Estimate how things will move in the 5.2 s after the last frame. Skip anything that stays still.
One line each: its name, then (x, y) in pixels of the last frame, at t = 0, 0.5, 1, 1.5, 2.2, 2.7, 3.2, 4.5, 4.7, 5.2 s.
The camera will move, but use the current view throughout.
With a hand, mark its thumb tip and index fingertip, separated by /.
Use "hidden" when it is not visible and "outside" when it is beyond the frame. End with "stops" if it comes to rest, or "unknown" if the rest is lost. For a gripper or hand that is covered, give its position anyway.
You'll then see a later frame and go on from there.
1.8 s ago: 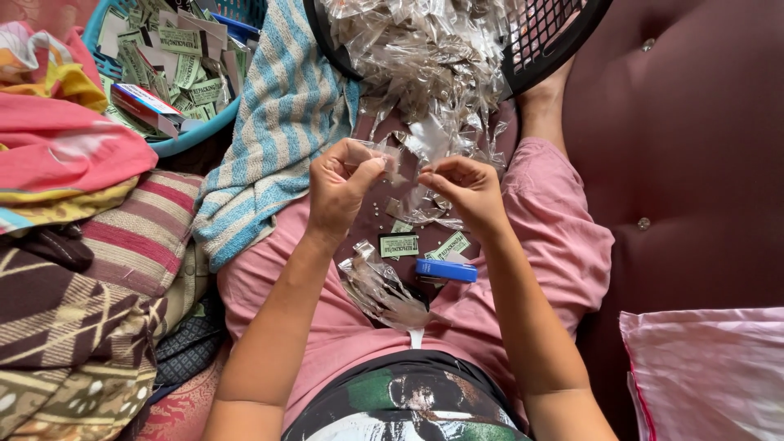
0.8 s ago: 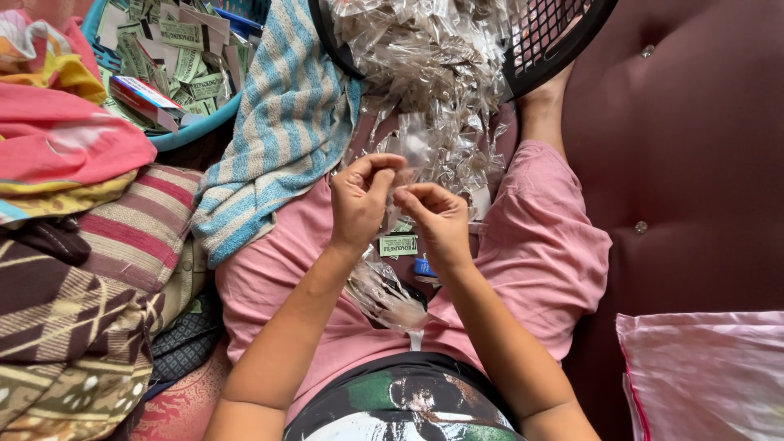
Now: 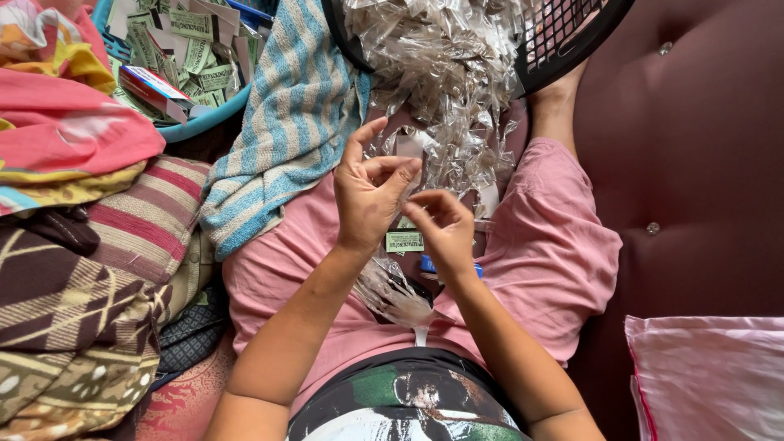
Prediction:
bundle of clear plastic packets: (408, 184) (411, 173) (405, 185) (389, 196) (430, 237) (431, 230) (399, 188) (399, 205) (421, 228) (436, 230)
clear plastic packet: hidden hidden hidden (441, 189) (427, 183) (444, 163) (421, 195) hidden hidden hidden
clear plastic packet: hidden hidden hidden hidden hidden hidden hidden (452, 206) (444, 174) (449, 177)
left hand: (417, 160)/(384, 122) (437, 172)/(405, 133) (423, 168)/(423, 163) (399, 174)/(401, 175) (446, 238)/(447, 238) (438, 232)/(438, 230) (406, 171)/(408, 170) (407, 200)/(418, 199) (429, 228)/(431, 226) (448, 231)/(451, 226)
right hand: (400, 204)/(407, 194) (418, 159)/(418, 159) (437, 130)/(438, 132) (438, 180)/(442, 178) (440, 158)/(432, 151) (428, 189)/(427, 150) (426, 181)/(430, 165) (460, 216)/(461, 217) (443, 204)/(442, 207) (450, 154)/(451, 152)

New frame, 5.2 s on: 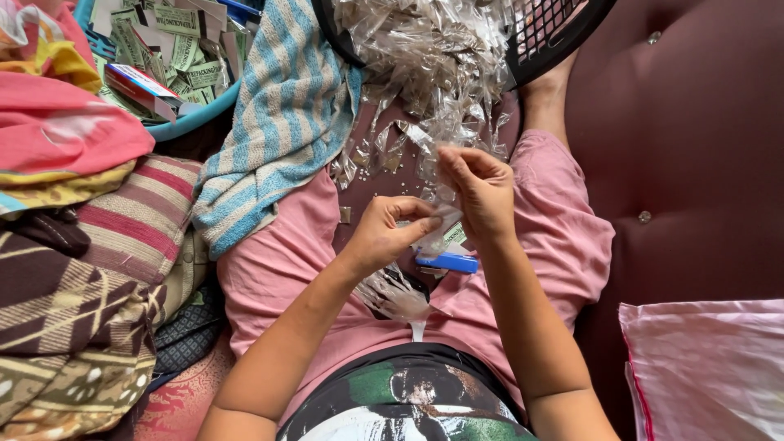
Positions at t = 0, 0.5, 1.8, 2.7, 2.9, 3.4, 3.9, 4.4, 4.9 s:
bundle of clear plastic packets: (429, 224) (406, 191) (380, 194) (424, 215) (389, 180) (406, 186) (425, 182) (601, 162) (438, 199)
small bundle of clear plastic packets: (391, 294) (391, 294) (391, 294) (391, 294) (391, 294) (391, 294) (391, 294) (376, 263) (394, 180)
clear plastic packet: (441, 172) (411, 184) hidden hidden hidden hidden hidden hidden hidden
clear plastic packet: hidden hidden (430, 179) (442, 147) (426, 180) (408, 180) hidden hidden hidden
left hand: (441, 226)/(444, 220) (408, 178)/(413, 179) (387, 178)/(387, 187) (430, 208)/(429, 210) (387, 164)/(394, 166) (407, 170)/(413, 172) (416, 176)/(419, 181) (437, 306)/(439, 303) (373, 163)/(367, 155)
right hand: (441, 149)/(443, 147) (402, 177)/(414, 153) (423, 167)/(429, 171) (430, 153)/(470, 100) (427, 157)/(429, 150) (409, 161)/(410, 155) (428, 155)/(426, 152) (713, 130)/(706, 125) (454, 143)/(457, 141)

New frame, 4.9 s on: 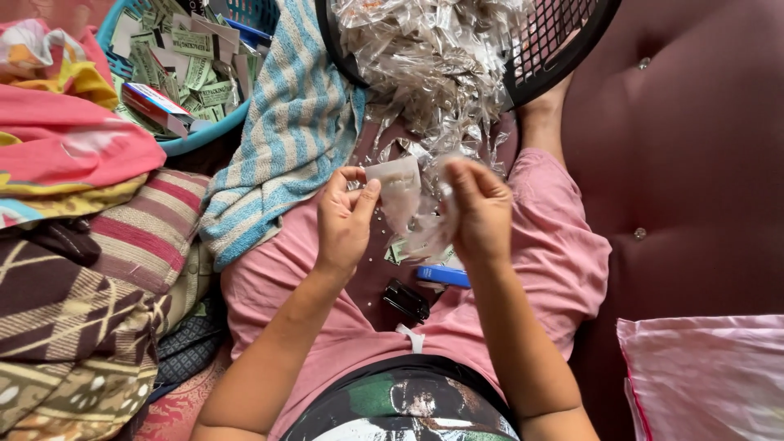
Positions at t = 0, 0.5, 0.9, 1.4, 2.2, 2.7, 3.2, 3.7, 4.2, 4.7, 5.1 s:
blue stapler: (442, 276) (442, 276) (442, 276) (442, 276) (486, 139) (446, 167) (454, 164) (446, 162) (440, 240) (445, 245) (445, 245)
black hole punch: (405, 301) (405, 301) (405, 301) (405, 301) (405, 301) (405, 301) (405, 301) (405, 301) (405, 301) (410, 293) (417, 250)
bundle of clear plastic packets: (437, 214) (406, 191) (406, 197) (411, 204) (422, 205) (419, 209) (421, 215) (420, 211) (377, 203) (369, 205) (369, 207)
left hand: (375, 179)/(370, 172) (392, 183)/(387, 175) (396, 189)/(395, 175) (409, 193)/(405, 201) (417, 206)/(412, 212) (417, 197)/(411, 209) (422, 199)/(419, 204) (424, 207)/(420, 206) (368, 182)/(368, 188) stops
right hand: (453, 160)/(456, 159) (403, 178)/(446, 140) (400, 186)/(414, 165) (415, 197)/(425, 156) (468, 149)/(473, 132) (493, 134)/(433, 159) (505, 136)/(445, 156) (486, 120)/(432, 154) (425, 251)/(448, 232) (407, 303)/(414, 279) (437, 249)/(428, 220)

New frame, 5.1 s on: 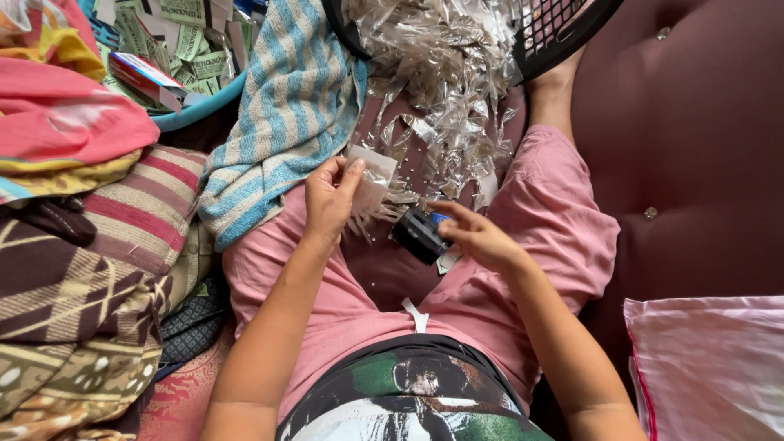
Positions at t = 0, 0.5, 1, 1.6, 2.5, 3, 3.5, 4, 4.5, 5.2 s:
black hole punch: (419, 234) (423, 200) (444, 192) (433, 212) (418, 281) (416, 272) stops
bundle of clear plastic packets: (369, 189) (403, 234) (405, 220) (404, 208) (393, 188) (590, 124) hidden hidden hidden hidden
clear plastic packet: hidden hidden hidden hidden hidden hidden hidden (353, 172) (350, 167) (414, 170)
left hand: (364, 158)/(363, 169) (416, 219)/(406, 221) (408, 202)/(404, 212) (400, 187)/(401, 197) (392, 176)/(393, 184) (390, 206)/(385, 192) (366, 182)/(352, 159) (400, 215)/(408, 192) (417, 231)/(418, 214) (411, 147)/(411, 137)
right hand: (439, 232)/(430, 203) (424, 207)/(415, 200) (451, 176)/(441, 163) (442, 198)/(431, 184) (405, 270)/(416, 246) (607, 154)/(618, 135) unknown

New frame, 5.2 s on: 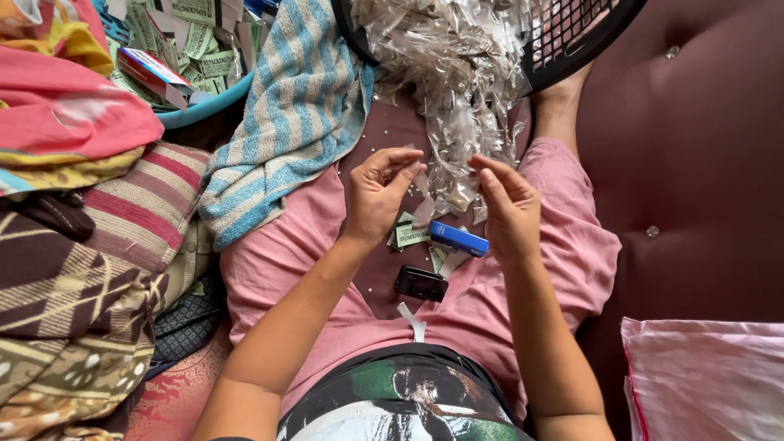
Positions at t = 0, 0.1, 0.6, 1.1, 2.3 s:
clear plastic packet: (420, 186) (421, 186) (422, 182) (408, 193) (399, 179)
left hand: (419, 164)/(420, 154) (418, 164)/(419, 153) (400, 149)/(383, 106) (421, 163)/(408, 125) (415, 137)/(401, 112)
right hand: (483, 176)/(477, 159) (471, 180)/(469, 165) (409, 200)/(409, 203) (398, 218)/(402, 227) (401, 249)/(392, 236)

